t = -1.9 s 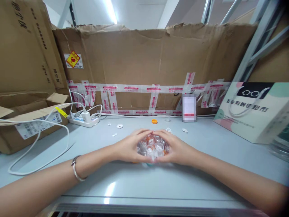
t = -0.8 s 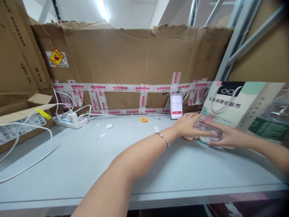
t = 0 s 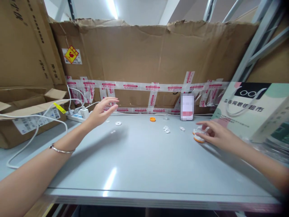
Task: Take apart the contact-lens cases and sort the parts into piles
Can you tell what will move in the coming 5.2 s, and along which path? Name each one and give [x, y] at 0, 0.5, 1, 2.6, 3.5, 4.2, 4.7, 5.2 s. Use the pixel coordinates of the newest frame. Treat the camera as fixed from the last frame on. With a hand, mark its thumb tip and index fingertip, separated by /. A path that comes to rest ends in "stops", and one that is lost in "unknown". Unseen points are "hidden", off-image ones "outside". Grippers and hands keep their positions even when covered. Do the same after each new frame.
contact-lens case with orange base: [199, 136] [188, 144] [143, 137] [139, 142] stops
clear case cover: [199, 130] [189, 138] [144, 132] hidden [159, 118] stops
orange round case base: [153, 119] [153, 119] [153, 119] [141, 121] [140, 121] [140, 121] [146, 120] [146, 120]
flat white disc: [118, 123] [118, 123] [118, 123] [118, 123] [122, 122] [125, 121] stops
clear lens holder stem: hidden hidden hidden [140, 138] [141, 139] [141, 138] [140, 138] [145, 129]
left hand: [117, 105]/[121, 102] [106, 108]/[106, 109] [145, 146]/[139, 140] [142, 146]/[139, 144] [142, 147]/[141, 143] [142, 148]/[140, 144] [142, 147]/[141, 144] [143, 146]/[143, 142]
right hand: [197, 133]/[197, 127] [185, 141]/[185, 137] [137, 137]/[142, 135] [144, 125]/[139, 126] unknown

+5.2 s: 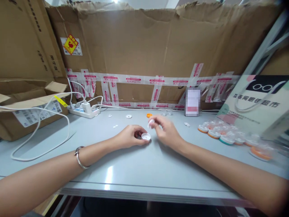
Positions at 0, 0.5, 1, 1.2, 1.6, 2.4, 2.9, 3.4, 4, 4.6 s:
clear lens holder stem: [151, 124] [155, 114] [154, 115] [153, 118] [154, 124] [153, 127] [150, 124] [140, 115] [144, 115] [151, 120]
white lens basket cap: hidden hidden hidden hidden hidden [152, 127] [153, 126] [175, 116] [172, 123] hidden
left hand: [149, 142]/[148, 138] [150, 124]/[150, 110] [152, 119]/[157, 113] [150, 121]/[156, 116] [148, 126]/[155, 123] [148, 130]/[151, 128] [150, 127]/[152, 123] [143, 116]/[144, 117] [145, 116]/[146, 118] [149, 123]/[151, 120]
right hand: [151, 125]/[149, 126] [152, 115]/[158, 116] [157, 117]/[153, 115] [158, 118]/[152, 117] [155, 124]/[150, 120] [153, 126]/[149, 127] [153, 127]/[151, 127] [175, 118]/[174, 118] [174, 122]/[172, 123] [153, 122]/[149, 121]

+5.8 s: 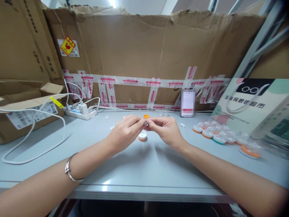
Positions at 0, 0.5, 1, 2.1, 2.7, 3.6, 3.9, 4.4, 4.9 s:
clear lens holder stem: [147, 124] [145, 126] [145, 124] [141, 117] [174, 114] [180, 125] stops
white lens basket cap: [147, 124] [146, 126] [146, 124] [161, 125] stops
white round case insert: [143, 135] [143, 135] [143, 135] [143, 135] [143, 135] [143, 135] [143, 136] [146, 127] [149, 120]
left hand: [143, 126]/[147, 124] [142, 129]/[145, 126] [143, 127]/[147, 124] [141, 121]/[143, 115] [143, 126]/[145, 114] [145, 143]/[142, 134] [145, 143]/[143, 135] stops
right hand: [148, 123]/[143, 121] [145, 123]/[141, 122] [146, 122]/[143, 123] [155, 116]/[153, 119] [175, 113]/[174, 115] [142, 140]/[144, 131] [143, 141]/[144, 136] [147, 129]/[145, 126] [148, 121]/[150, 119]

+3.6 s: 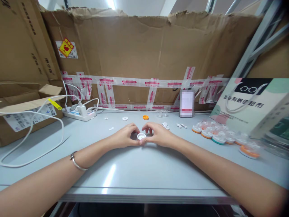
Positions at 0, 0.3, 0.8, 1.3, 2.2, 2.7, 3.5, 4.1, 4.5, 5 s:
white round case insert: [141, 136] [141, 137] [144, 128] [147, 121] stops
small white gear: hidden hidden [138, 140] [138, 139] [139, 138] [139, 138] [123, 133] [114, 130] [110, 130] [110, 130]
left hand: [144, 144]/[140, 135] [143, 144]/[142, 136] [142, 143]/[142, 137] [142, 143]/[142, 137] [141, 139]/[140, 139] [140, 140]/[138, 141] [112, 126]/[112, 128] [114, 129]/[114, 130] [141, 144]/[140, 137] [142, 143]/[141, 137]
right hand: [141, 141]/[143, 132] [141, 142]/[143, 137] [146, 130]/[143, 127] [146, 122]/[149, 120] [141, 144]/[141, 138] [139, 145]/[143, 139] [139, 144]/[142, 139] [140, 144]/[141, 138] [140, 143]/[140, 136] [142, 138]/[141, 139]

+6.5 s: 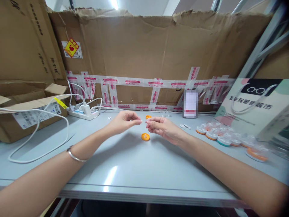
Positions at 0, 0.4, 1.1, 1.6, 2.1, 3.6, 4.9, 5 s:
contact-lens case with orange base: [145, 137] [145, 137] [144, 135] [144, 136] [145, 136] [145, 133] [133, 118] [133, 118]
small white gear: [141, 121] [112, 130] hidden hidden hidden [112, 131] stops
left hand: [141, 122]/[139, 123] [111, 130]/[111, 131] [144, 133]/[144, 133] [143, 135]/[143, 135] [143, 137]/[143, 136] [101, 125]/[102, 126] [139, 138]/[148, 136] [139, 136]/[147, 133]
right hand: [148, 123]/[148, 124] [149, 126]/[149, 126] [145, 140]/[143, 135] [144, 140]/[144, 136] [145, 140]/[144, 136] [145, 138]/[144, 131] [199, 119]/[200, 118] [202, 124]/[203, 122]

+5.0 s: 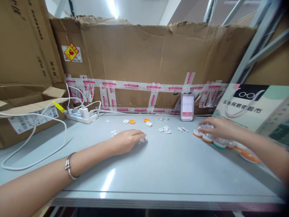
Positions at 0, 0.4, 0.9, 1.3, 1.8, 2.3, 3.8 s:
small white drive gear: [143, 140] [143, 141] [116, 115] [105, 121] stops
contact-lens case with orange base: [198, 133] [195, 131] [175, 139] [143, 141] [141, 141] stops
left hand: [138, 140]/[146, 137] [141, 142]/[143, 142] [116, 117]/[116, 117] [105, 120]/[104, 121] [131, 135]/[132, 127] [144, 148]/[139, 143] [143, 150]/[139, 142]
right hand: [199, 128]/[199, 125] [195, 129]/[195, 127] [179, 137]/[178, 132] [147, 142]/[145, 134] [142, 142]/[141, 131] [141, 143]/[141, 138] [140, 144]/[139, 128]

